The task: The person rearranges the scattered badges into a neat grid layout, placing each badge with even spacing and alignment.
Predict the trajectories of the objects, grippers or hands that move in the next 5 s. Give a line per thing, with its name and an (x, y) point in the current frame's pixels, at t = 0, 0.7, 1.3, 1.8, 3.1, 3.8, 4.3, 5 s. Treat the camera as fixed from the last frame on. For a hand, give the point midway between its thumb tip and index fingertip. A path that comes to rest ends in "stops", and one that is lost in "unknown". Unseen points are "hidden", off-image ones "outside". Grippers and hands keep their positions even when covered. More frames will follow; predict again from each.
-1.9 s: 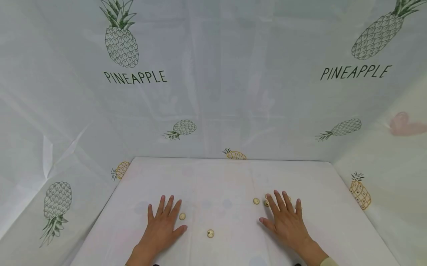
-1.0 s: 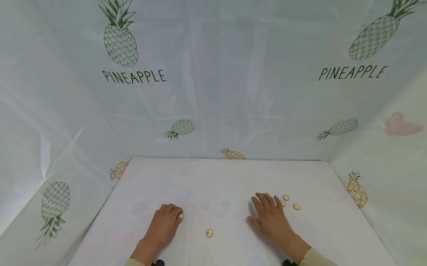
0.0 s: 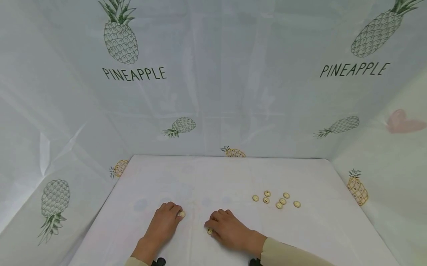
round cream badge with dark mark: (209, 231) (214, 227) (215, 226) (215, 226) (248, 185) stops
right hand: (209, 235) (215, 231) (216, 231) (216, 231) (251, 188) (251, 185) stops

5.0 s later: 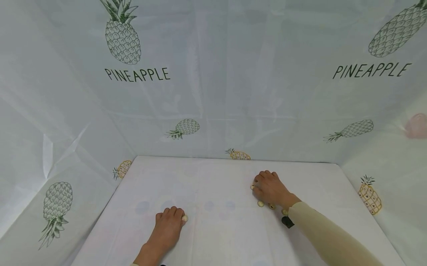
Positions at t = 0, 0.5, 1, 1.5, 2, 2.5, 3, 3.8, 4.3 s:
right hand: (258, 187) (265, 193) (264, 205) (263, 207) (263, 207) (264, 207) (263, 207) (264, 202) (263, 200)

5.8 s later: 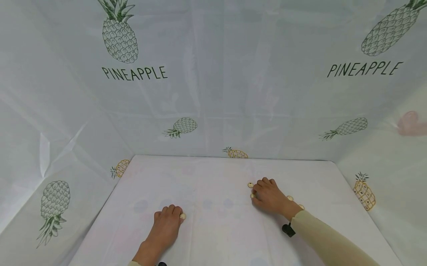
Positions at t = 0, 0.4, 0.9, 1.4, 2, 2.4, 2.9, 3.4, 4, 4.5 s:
right hand: (256, 199) (256, 199) (259, 195) (273, 191) (274, 205) (272, 207) (273, 205) (270, 208) stops

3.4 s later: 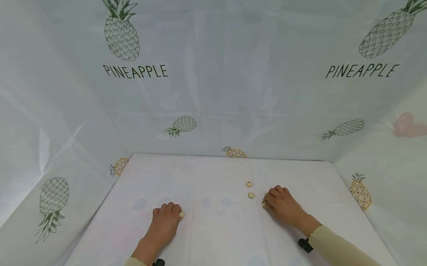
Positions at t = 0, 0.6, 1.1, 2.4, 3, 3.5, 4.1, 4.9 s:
round cream badge with dark mark: (264, 204) (264, 204) (264, 203) (253, 204) (254, 209) stops
right hand: (268, 208) (268, 207) (266, 207) (256, 207) (257, 212) (257, 212) (258, 209) (275, 197)

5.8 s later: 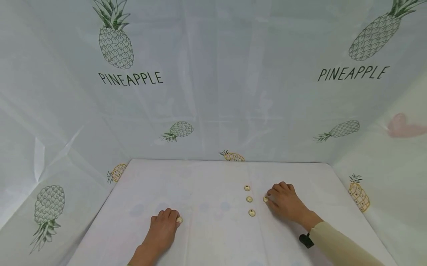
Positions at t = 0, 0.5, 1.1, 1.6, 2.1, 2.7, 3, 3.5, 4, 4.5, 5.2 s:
round cream badge with dark mark: (266, 199) (265, 200) (264, 200) (264, 198) (259, 194) (252, 188) (246, 187) (235, 187) stops
right hand: (271, 202) (271, 204) (269, 205) (269, 203) (263, 198) (254, 192) (250, 189) (238, 190) stops

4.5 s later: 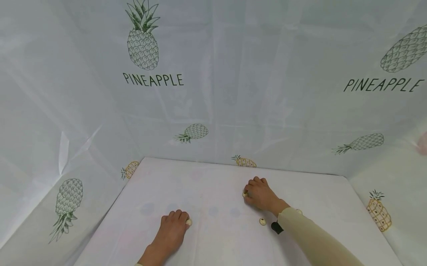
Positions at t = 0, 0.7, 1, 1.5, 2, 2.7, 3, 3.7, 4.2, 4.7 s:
right hand: (247, 198) (249, 197) (261, 198) (283, 205) (296, 215) (296, 228) (293, 227) (292, 226) stops

